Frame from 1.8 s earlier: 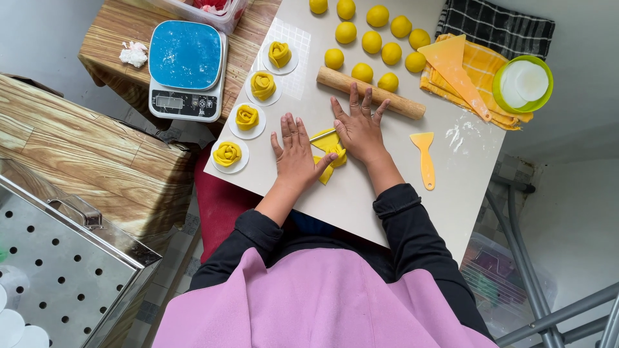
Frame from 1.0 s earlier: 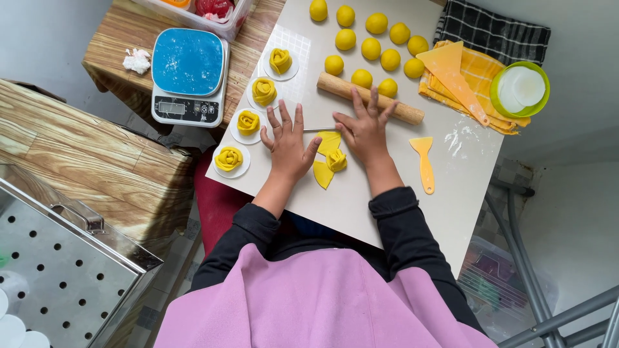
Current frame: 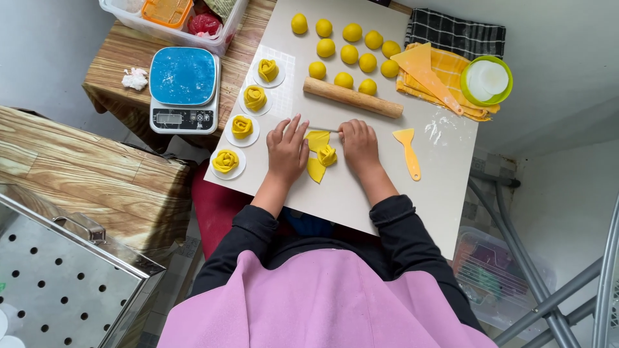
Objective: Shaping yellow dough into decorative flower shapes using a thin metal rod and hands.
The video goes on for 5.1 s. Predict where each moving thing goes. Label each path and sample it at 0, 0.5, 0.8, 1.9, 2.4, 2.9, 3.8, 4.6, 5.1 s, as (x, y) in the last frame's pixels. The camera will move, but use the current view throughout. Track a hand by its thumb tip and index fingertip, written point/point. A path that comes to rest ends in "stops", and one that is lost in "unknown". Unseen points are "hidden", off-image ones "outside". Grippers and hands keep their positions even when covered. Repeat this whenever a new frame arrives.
thin metal rod: (324, 130) (327, 139) (325, 133) (327, 118) (342, 125) stops
left hand: (305, 139)/(309, 123) (319, 148)/(313, 133) (320, 141)/(313, 123) (305, 126)/(301, 120) (316, 138)/(317, 136) (315, 144)/(318, 139) (321, 136)/(323, 132) (315, 143)/(317, 139) (317, 145)/(317, 142)
right hand: (338, 134)/(342, 132) (336, 139)/(344, 142) (338, 129)/(349, 135) (325, 129)/(327, 132) (337, 130)/(338, 133) (337, 146)/(334, 139) (339, 145)/(340, 147) (331, 153)/(338, 151) (335, 150)/(341, 150)

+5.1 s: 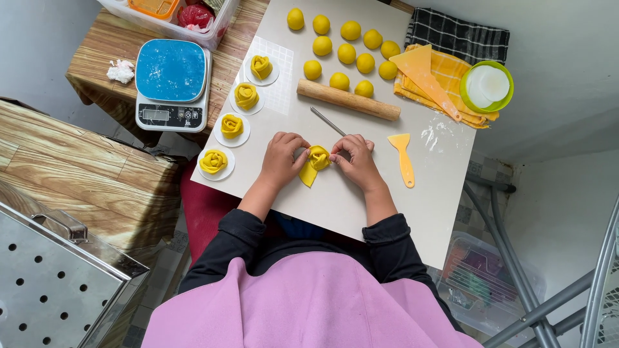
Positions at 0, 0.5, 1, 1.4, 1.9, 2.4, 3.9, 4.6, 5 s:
left hand: (308, 150)/(307, 146) (308, 155)/(305, 154) (306, 151)/(304, 154) (305, 156)/(304, 159) (309, 162)/(307, 163) (315, 171)/(313, 167) (318, 168)/(311, 153) (283, 218)/(322, 202) (230, 332)/(317, 347)
right hand: (326, 156)/(332, 156) (326, 157)/(332, 158) (321, 145)/(326, 150) (321, 142)/(325, 144) (323, 145)/(327, 146) (324, 142)/(326, 146) (334, 142)/(340, 144) (346, 135)/(350, 132) (348, 131)/(352, 130)

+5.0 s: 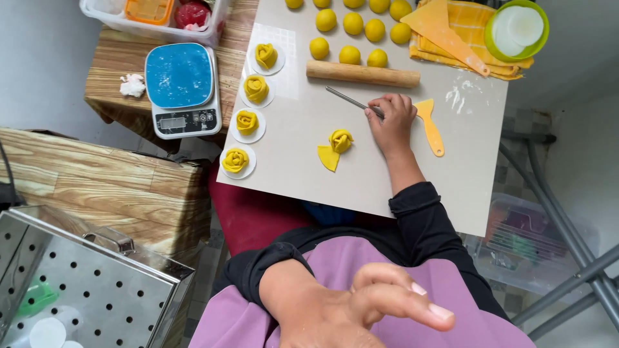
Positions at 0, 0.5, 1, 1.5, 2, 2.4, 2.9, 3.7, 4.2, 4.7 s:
thin metal rod: (361, 105) (356, 108) (358, 105) (359, 106) (359, 106) (358, 105) (363, 101) (340, 157) (344, 164) (341, 165)
left hand: outside (279, 285)/(330, 275) (269, 335)/(295, 299) (296, 139)/(299, 133) (318, 154)/(304, 135) (322, 149)/(320, 149) (312, 146)/(313, 135) (299, 153)/(296, 135) (328, 155)/(326, 127) (320, 161)/(326, 133)
right hand: (368, 110)/(372, 107) (362, 113)/(367, 110) (366, 111)/(371, 109) (367, 112)/(371, 108) (368, 110)/(371, 109) (363, 114)/(366, 113) (367, 123)/(371, 116) (354, 170)/(357, 171) (351, 169)/(355, 172) (350, 174)/(351, 174)

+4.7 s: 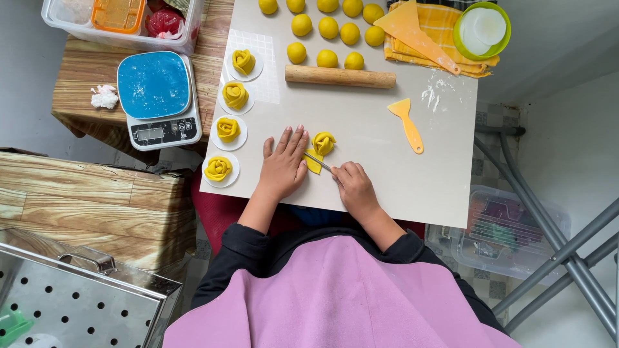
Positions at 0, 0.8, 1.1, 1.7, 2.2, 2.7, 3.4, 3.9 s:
thin metal rod: (324, 165) (319, 169) (317, 170) (315, 171) (311, 172) (311, 174) (316, 165) (318, 172)
left hand: (303, 163)/(307, 134) (296, 175)/(299, 145) (295, 178)/(297, 148) (291, 186)/(293, 155) (290, 189)/(289, 161) (289, 178)/(288, 164) (295, 167)/(296, 150) (303, 196)/(298, 162)
right hand: (334, 174)/(334, 174) (328, 178)/(329, 180) (327, 179)/(327, 179) (323, 184)/(322, 175) (323, 185)/(322, 179) (327, 185)/(325, 177) (338, 169)/(337, 169) (333, 176)/(333, 177)

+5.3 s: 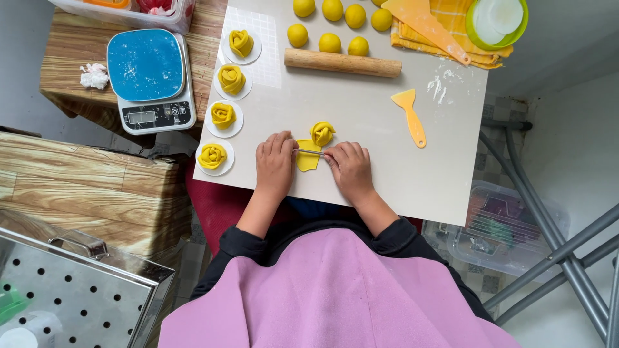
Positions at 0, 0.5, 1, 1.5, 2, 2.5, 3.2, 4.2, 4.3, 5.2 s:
thin metal rod: (311, 152) (312, 155) (304, 159) (306, 160) (362, 143) (320, 103) (314, 95) stops
left hand: (295, 150)/(294, 147) (294, 163)/(297, 132) (285, 170)/(290, 139) (284, 163)/(282, 138) (290, 154)/(296, 124) (299, 148)/(300, 133) (301, 140)/(301, 140) (308, 135)/(312, 137) (307, 136)/(311, 137) (300, 138)/(308, 135)
right hand: (324, 156)/(327, 154) (319, 164)/(321, 162) (314, 169)/(314, 166) (322, 169)/(325, 167) (380, 148)/(382, 150) (339, 102)/(343, 96) (340, 99)/(339, 94) (314, 172)/(331, 160) (317, 168)/(331, 160) (324, 159)/(324, 154)

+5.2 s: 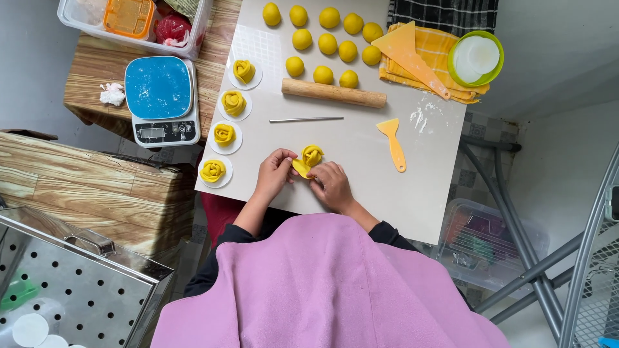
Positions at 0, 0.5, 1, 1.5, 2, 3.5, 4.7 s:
flat yellow dough petal: (301, 169) (307, 165) stops
right hand: (310, 179)/(310, 175) (320, 166)/(314, 162) (323, 163)/(320, 161) (322, 158)/(321, 156) (320, 157)/(323, 158) (319, 152)/(320, 149) (319, 151)/(321, 149)

